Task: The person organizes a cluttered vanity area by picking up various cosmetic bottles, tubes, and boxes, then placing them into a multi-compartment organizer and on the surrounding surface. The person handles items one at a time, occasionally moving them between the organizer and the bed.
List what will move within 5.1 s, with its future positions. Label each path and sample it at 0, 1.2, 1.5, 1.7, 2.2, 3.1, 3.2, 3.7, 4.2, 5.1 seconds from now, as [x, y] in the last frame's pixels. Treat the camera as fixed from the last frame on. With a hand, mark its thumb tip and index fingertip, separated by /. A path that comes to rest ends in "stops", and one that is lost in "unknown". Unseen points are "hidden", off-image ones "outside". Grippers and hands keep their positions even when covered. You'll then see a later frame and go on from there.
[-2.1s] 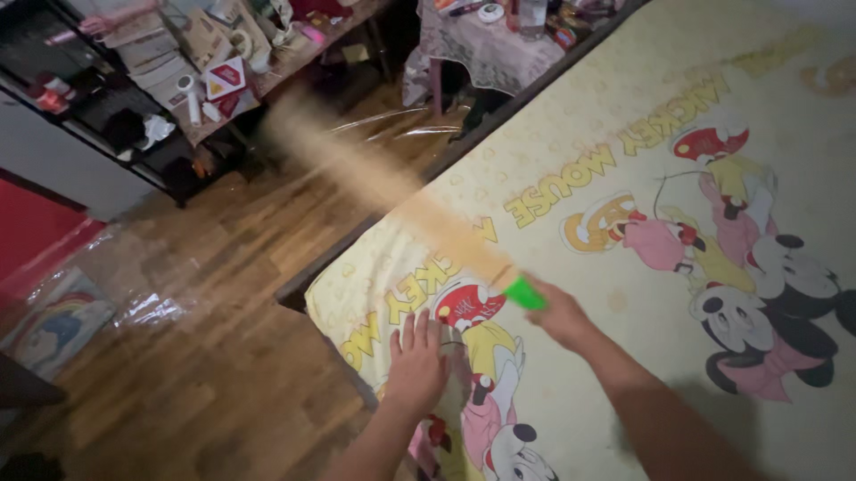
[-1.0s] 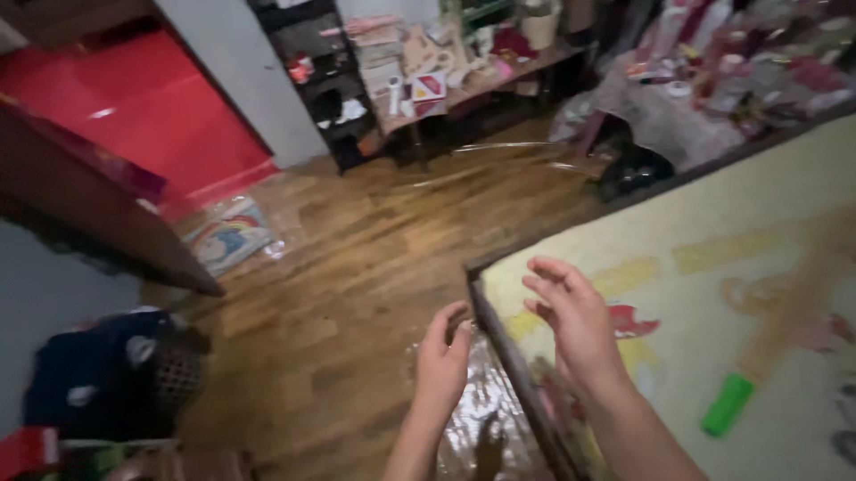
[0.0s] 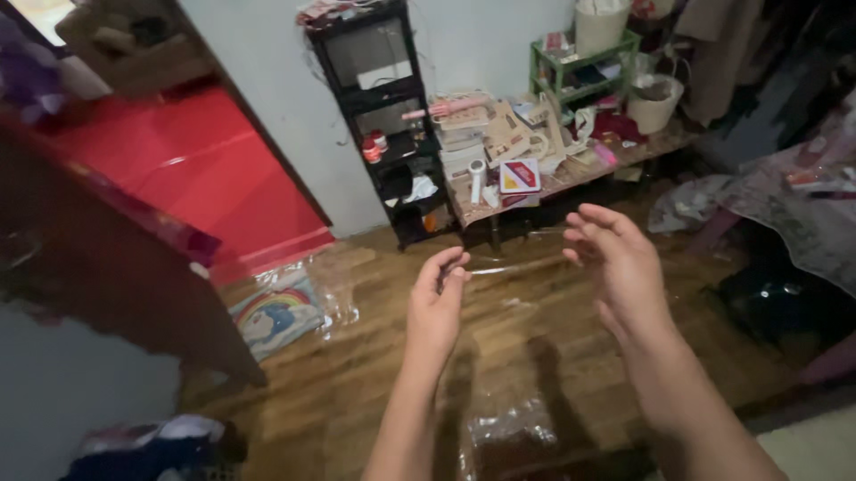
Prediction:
left hand: [459, 272]/[458, 254] [751, 57]/[766, 54] [791, 51]/[797, 51] [834, 42]/[844, 39] outside outside outside outside outside outside
right hand: [589, 227]/[582, 211] outside outside outside outside outside outside outside outside outside

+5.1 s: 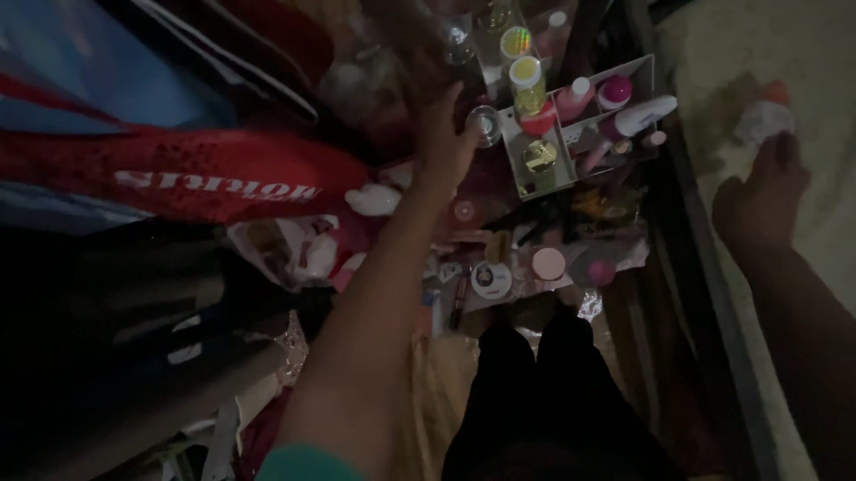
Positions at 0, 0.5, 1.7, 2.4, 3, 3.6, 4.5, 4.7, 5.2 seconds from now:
orange and white packet: [765, 118] [770, 140] stops
pink bottle with handwritten label: [463, 212] [463, 212] [476, 197] [449, 152] [454, 158] [460, 166] [533, 180] [573, 202] [767, 299]
small rounded pink bottle: hidden hidden hidden hidden hidden hidden [448, 94] [492, 110] [749, 196]
slim gold bottle with white cap: hidden [438, 186] hidden [419, 118] [515, 143] [481, 192] stops
left hand: [476, 120]/[457, 84] [422, 186]/[428, 173] [454, 158]/[461, 147] [390, 149]/[389, 107] [470, 164]/[459, 126] [420, 136]/[435, 141] [512, 137]/[448, 58] [572, 164]/[495, 51] outside/[742, 108]
right hand: [742, 182]/[770, 145] [566, 192]/[568, 162] [464, 220]/[470, 188] [437, 171]/[451, 132] [473, 169]/[490, 135] [503, 171]/[520, 142] [511, 244]/[548, 156] [532, 277]/[603, 174] [709, 404]/[805, 294]

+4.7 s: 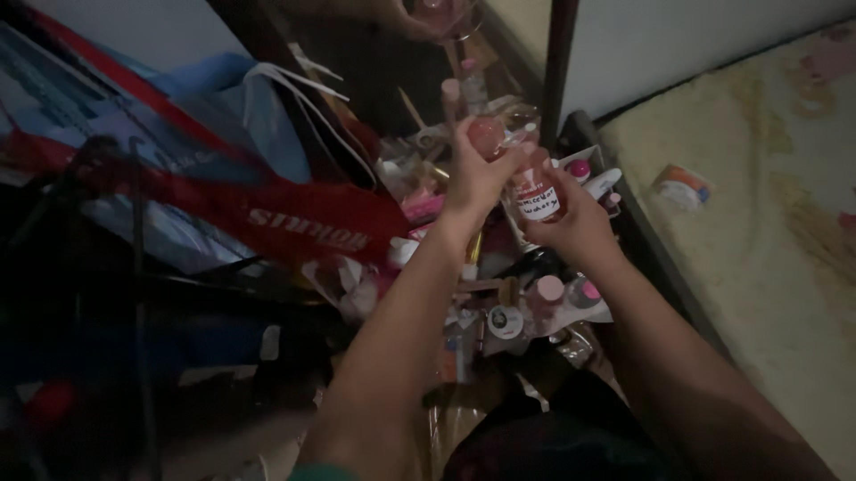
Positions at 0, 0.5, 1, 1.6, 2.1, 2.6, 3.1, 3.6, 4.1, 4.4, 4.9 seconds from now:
pink bottle with handwritten label: [535, 191] [643, 207] [803, 242] outside outside outside hidden hidden hidden hidden hidden
small rounded pink bottle: [484, 136] [599, 140] [772, 158] outside outside hidden hidden hidden hidden hidden hidden
slim gold bottle with white cap: [472, 254] [472, 254] [472, 254] [472, 254] [472, 254] [472, 254] [476, 248] [479, 242] [479, 252] [473, 259] [478, 270]
clear bottle with bright pink cap: [579, 295] [579, 295] [579, 295] [579, 295] [579, 295] [579, 295] [579, 295] [581, 292] [578, 249] [510, 228] [501, 230]
left hand: [526, 145]/[480, 116] [657, 169]/[584, 109] [848, 197]/[760, 124] outside outside outside [586, 218]/[575, 217] [506, 261]/[498, 248] [481, 254]/[479, 244] [474, 271]/[474, 268] [487, 294]/[486, 285]
right hand: [521, 225]/[545, 168] [630, 257]/[655, 197] [784, 292]/[814, 230] outside outside outside [705, 293]/[706, 262] [584, 295]/[577, 276] [587, 243]/[597, 234] [520, 216]/[534, 208] [496, 220]/[512, 215]

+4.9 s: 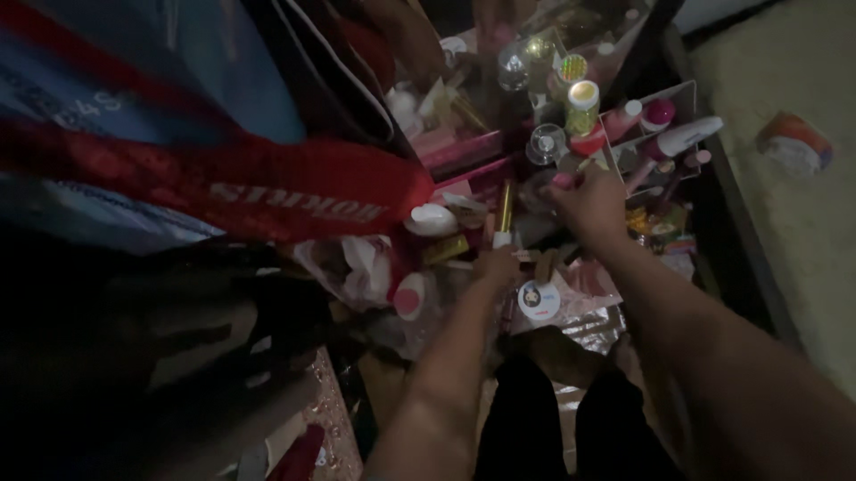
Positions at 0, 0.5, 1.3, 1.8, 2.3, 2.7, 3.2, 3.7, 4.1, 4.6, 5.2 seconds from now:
slim gold bottle with white cap: [504, 214] [494, 209] [494, 209] [492, 196] [489, 194] [490, 182] [493, 164] [464, 148] [456, 155] [462, 159] [542, 161]
clear bottle with bright pink cap: [546, 188] [527, 198] [526, 193] [526, 193] [526, 193] [526, 193] [526, 193] [503, 186] [488, 180] [498, 177] [487, 170]
peach bottle with pale pink cap: [583, 278] [588, 279] [596, 281] outside outside outside outside hidden hidden hidden hidden
left hand: [514, 264]/[514, 249] [513, 241]/[516, 240] [508, 214]/[495, 203] [514, 215]/[508, 188] [504, 205]/[499, 181] [499, 190]/[498, 184] [499, 165]/[503, 143] [476, 157]/[464, 122] [460, 170]/[453, 135] [470, 179]/[459, 138] [560, 195]/[555, 145]
right hand: [546, 189]/[570, 184] [517, 198]/[535, 187] [594, 298]/[604, 266] outside [744, 239]/[766, 213] [639, 244]/[645, 219] [631, 241]/[642, 212] [518, 204]/[520, 163] [493, 208]/[480, 174] [502, 174]/[482, 138] [549, 201]/[547, 152]

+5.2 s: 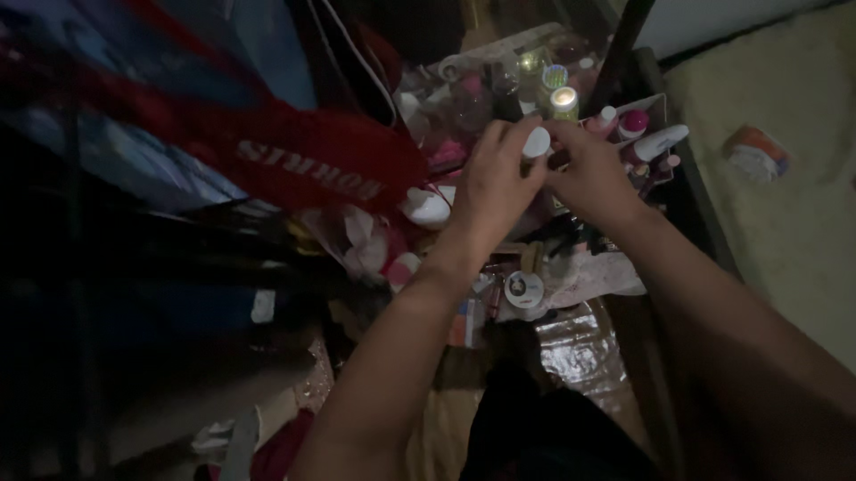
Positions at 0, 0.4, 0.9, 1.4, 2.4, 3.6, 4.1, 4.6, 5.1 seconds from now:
slim gold bottle with white cap: [535, 146] [544, 153] [519, 168] [509, 173] [527, 176] stops
cream AHA tube: hidden hidden [425, 193] [425, 193] [509, 209] [520, 207] [520, 207] [520, 207] [510, 197]
small light pink box: hidden hidden [427, 175] [427, 175] [427, 175] hidden [639, 179] [733, 225] [733, 225]
white pump bottle: [428, 206] [428, 206] [428, 206] [400, 197] [414, 195] stops
left hand: [542, 160]/[539, 114] [495, 192]/[484, 155] [408, 237]/[410, 214] [384, 208]/[366, 187] [469, 213]/[467, 208] [474, 161]/[470, 140] [612, 180]/[640, 144] [443, 184]/[442, 175] [431, 189]/[432, 174]
right hand: [533, 168]/[535, 126] [531, 168]/[552, 133] [510, 178]/[517, 154] [494, 181]/[506, 148] [528, 212]/[534, 206] [560, 205]/[566, 184] [629, 202]/[650, 181] [737, 222]/[735, 212] [523, 211]/[530, 190]

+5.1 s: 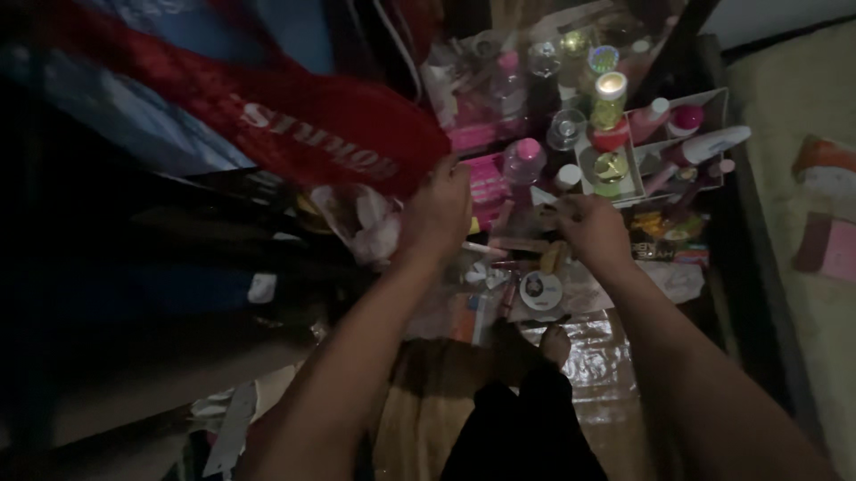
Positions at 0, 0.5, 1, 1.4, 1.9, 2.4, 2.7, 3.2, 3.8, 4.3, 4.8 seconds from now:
cream AHA tube: [544, 204] [544, 201] [489, 174] [484, 184] [452, 190] hidden hidden hidden [465, 185] [463, 166] hidden
red Morris racket cover: [321, 134] [283, 143] [298, 148] [294, 148] [286, 151] [284, 149] [277, 147] [269, 144] [284, 145] [282, 130] [268, 128]
slim translucent pink tube: hidden hidden hidden hidden hidden hidden hidden hidden [523, 135] [545, 161] [534, 182]
left hand: [464, 193]/[465, 177] [405, 166]/[407, 139] [438, 177]/[439, 177] [430, 168]/[430, 167] [412, 197]/[414, 191] [413, 194]/[411, 195] [409, 198]/[403, 203] [408, 178]/[410, 184] [452, 209]/[442, 184] [459, 198]/[465, 188] [467, 175]/[477, 160]
right hand: [558, 219]/[565, 197] [555, 205]/[561, 194] [510, 183]/[513, 176] [505, 192]/[508, 183] [456, 198]/[467, 192] [404, 167]/[396, 156] [414, 171]/[408, 164] [400, 141]/[394, 122] [540, 125]/[555, 111] [559, 153]/[572, 146] [543, 169]/[554, 167]

